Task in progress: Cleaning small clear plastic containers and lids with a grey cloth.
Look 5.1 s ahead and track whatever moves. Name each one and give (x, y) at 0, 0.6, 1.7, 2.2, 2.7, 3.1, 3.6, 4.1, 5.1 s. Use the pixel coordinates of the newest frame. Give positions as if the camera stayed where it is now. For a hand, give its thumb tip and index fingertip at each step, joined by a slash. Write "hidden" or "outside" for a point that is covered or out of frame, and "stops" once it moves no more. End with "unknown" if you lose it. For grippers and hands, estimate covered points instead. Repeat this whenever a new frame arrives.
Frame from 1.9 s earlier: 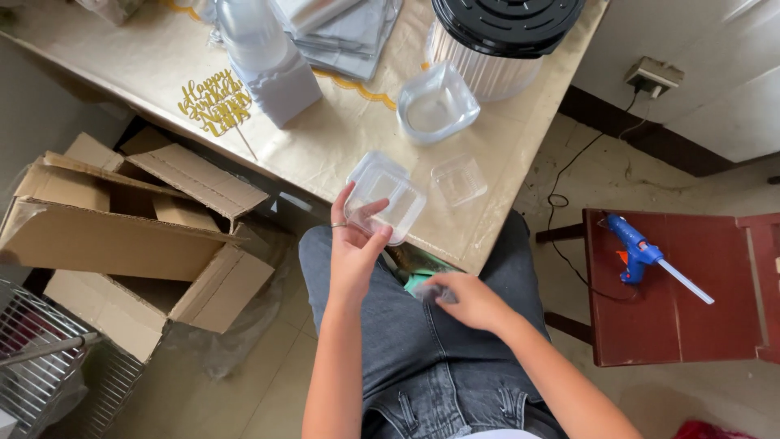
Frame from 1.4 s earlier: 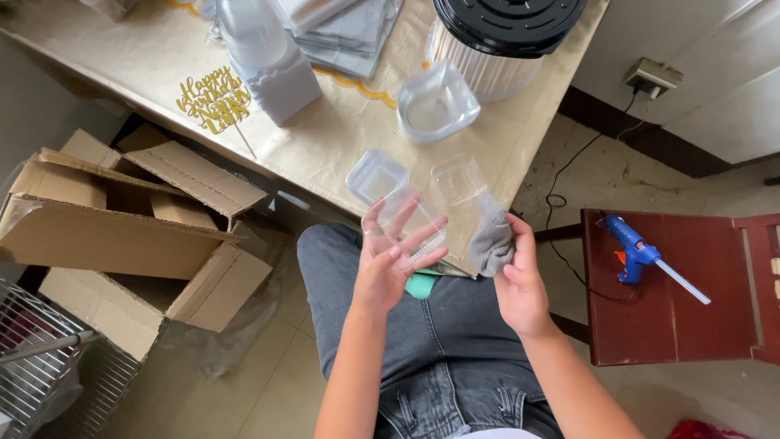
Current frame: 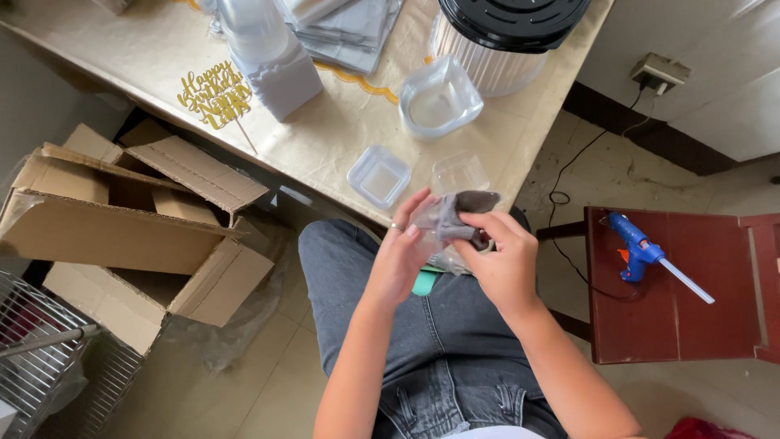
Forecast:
clear square plastic container: (439, 229) (476, 237) (482, 245) (473, 257) (477, 248) (464, 242) (463, 247) (465, 247) (427, 234)
grey cloth: (463, 217) (481, 232) (489, 246) (469, 260) (468, 251) (462, 239) (458, 252) (464, 256) (488, 219)
left hand: (416, 228)/(426, 190) (488, 284)/(475, 211) (486, 294)/(483, 213) (474, 299)/(473, 213) (484, 303)/(476, 207) (479, 281)/(464, 201) (488, 286)/(468, 204) (481, 282)/(473, 208) (457, 279)/(429, 199)
right hand: (453, 240)/(464, 216) (482, 236)/(478, 208) (522, 244)/(477, 229) (485, 267)/(455, 262) (473, 252)/(461, 232) (486, 229)/(464, 219) (499, 269)/(449, 236) (495, 267)/(445, 249) (498, 229)/(490, 217)

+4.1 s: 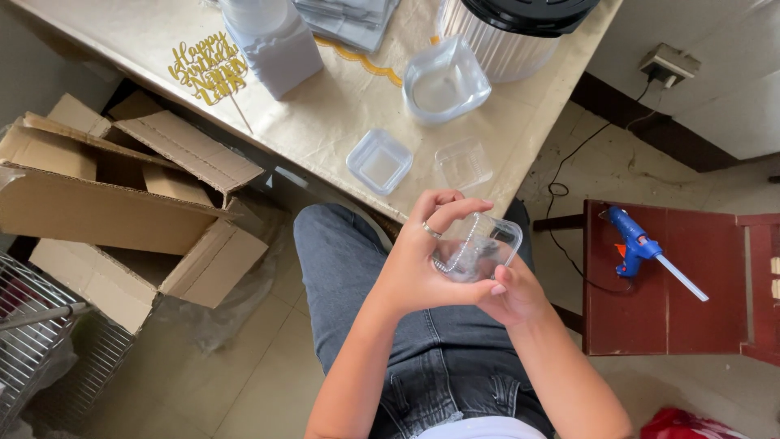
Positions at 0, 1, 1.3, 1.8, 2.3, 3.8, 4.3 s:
clear square plastic container: (478, 248) (436, 231) (439, 228) (444, 232) (436, 233) (458, 245) (461, 255)
grey cloth: (473, 255) (499, 218) (439, 236) (431, 264) (471, 221) (464, 244) (471, 253)
left hand: (493, 285)/(488, 207) (465, 279)/(439, 194) (456, 269)/(448, 202) (443, 258)/(441, 199) (465, 283)/(435, 200) (471, 286)/(457, 213) (470, 300)/(469, 228)
right hand: (505, 268)/(452, 246) (508, 228)/(501, 215) (445, 260)/(425, 238) (453, 280)/(432, 277) (511, 211)/(479, 199) (523, 212)/(454, 215) (531, 226)/(463, 228)

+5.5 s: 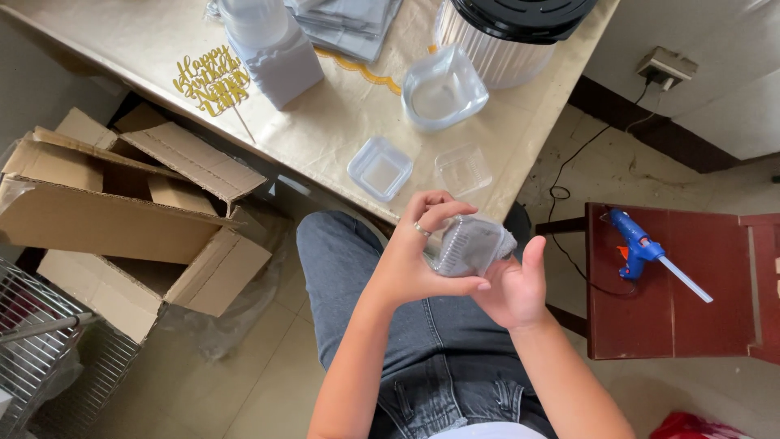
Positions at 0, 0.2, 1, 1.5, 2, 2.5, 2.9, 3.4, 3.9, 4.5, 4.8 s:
clear square plastic container: (466, 248) (464, 249) (462, 242) (459, 243) (463, 246) (447, 231) (441, 228) (435, 229) (456, 243) (468, 248) (464, 249)
grey cloth: (473, 248) (471, 258) (469, 241) (466, 241) (471, 246) (450, 248) (437, 243) (435, 245) (450, 233) (465, 256) (473, 250)
left hand: (482, 287)/(472, 210) (481, 291)/(472, 210) (484, 282)/(465, 203) (478, 282)/(456, 205) (483, 283)/(462, 212) (469, 257)/(447, 200) (463, 251)/(434, 199) (459, 236)/(432, 205) (471, 295)/(446, 186) (490, 289)/(427, 186) (491, 293)/(411, 195)
right hand: (548, 238)/(462, 224) (534, 282)/(494, 278) (553, 227)/(473, 223) (549, 228)/(471, 222) (543, 232)/(469, 232) (507, 295)/(447, 248) (494, 292)/(437, 247) (427, 319)/(438, 257) (424, 276)/(427, 232) (450, 308)/(443, 242) (508, 288)/(467, 227)

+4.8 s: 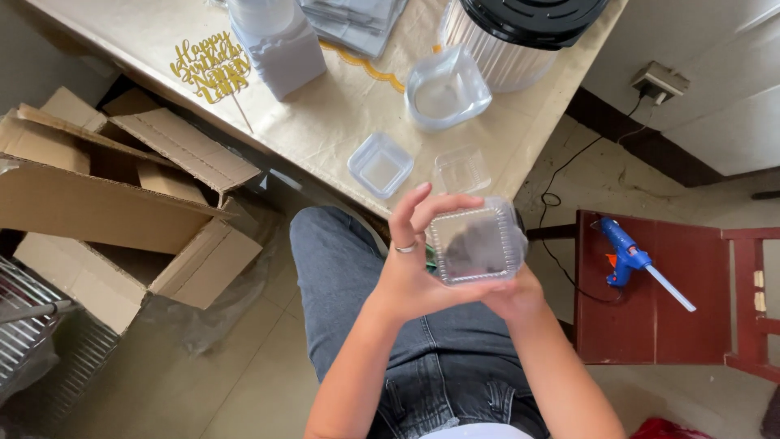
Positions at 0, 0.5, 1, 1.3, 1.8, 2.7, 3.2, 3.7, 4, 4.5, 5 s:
clear square plastic container: (477, 244) (485, 255) (477, 271) (476, 274) (465, 269) (459, 233) (449, 230) (494, 270) (481, 249) (471, 239) (486, 247)
grey cloth: (479, 248) (481, 243) (465, 264) (461, 267) (452, 259) (449, 223) (429, 232) (488, 259) (471, 243) (464, 237) (471, 244)
left hand: (500, 289)/(428, 187) (495, 301)/(481, 212) (488, 322)/(480, 231) (483, 324)/(479, 230) (470, 307)/(465, 220) (468, 267)/(436, 188) (462, 260)/(425, 188) (488, 314)/(464, 187) (485, 306)/(460, 195) (486, 282)/(392, 199) (497, 289)/(437, 198)
right hand: (514, 286)/(472, 225) (586, 256)/(484, 217) (554, 242)/(460, 240) (540, 249)/(451, 242) (475, 292)/(456, 252) (455, 248)/(441, 236) (443, 255)/(429, 252) (502, 268)/(473, 236) (495, 268)/(470, 219) (492, 241)/(476, 221) (514, 234)/(477, 216)

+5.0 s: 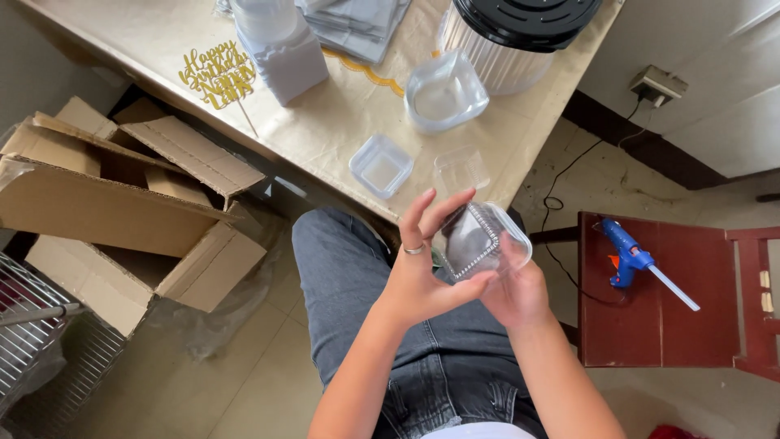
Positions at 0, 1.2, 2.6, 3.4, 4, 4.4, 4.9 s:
clear square plastic container: (481, 243) (468, 266) (468, 244) (474, 239) (488, 254) (490, 252) (486, 271)
grey cloth: (468, 241) (457, 266) (453, 245) (465, 244) (481, 258) (480, 255) (470, 277)
left hand: (493, 282)/(432, 193) (487, 308)/(451, 213) (484, 288)/(444, 193) (489, 282)/(458, 197) (497, 313)/(473, 206) (496, 298)/(485, 214) (505, 313)/(495, 238)
right hand: (510, 230)/(474, 214) (463, 305)/(440, 273) (450, 272)/(443, 226) (498, 236)/(473, 217) (478, 285)/(467, 236) (497, 247)/(477, 229) (475, 277)/(456, 255)

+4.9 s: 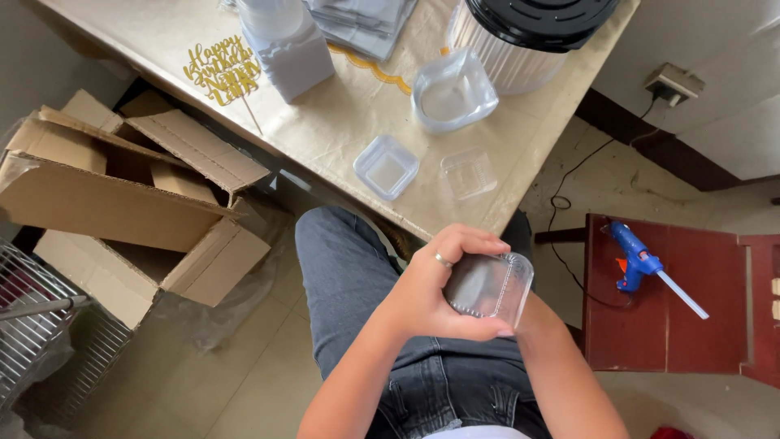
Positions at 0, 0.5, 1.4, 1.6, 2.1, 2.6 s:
clear square plastic container: (490, 288) (424, 221) (429, 255) (450, 272) (461, 431) (452, 247)
grey cloth: (473, 285) (509, 205) (464, 223) (453, 254) (445, 383) (494, 244)
left hand: (509, 332)/(499, 253) (397, 218)/(399, 191) (369, 220)/(425, 195) (412, 226)/(432, 210) (405, 410)/(445, 403) (423, 229)/(422, 217)
right hand: (478, 286)/(460, 262) (519, 218)/(500, 212) (472, 247)/(450, 222) (473, 250)/(439, 239) (474, 398)/(434, 371) (510, 228)/(484, 242)

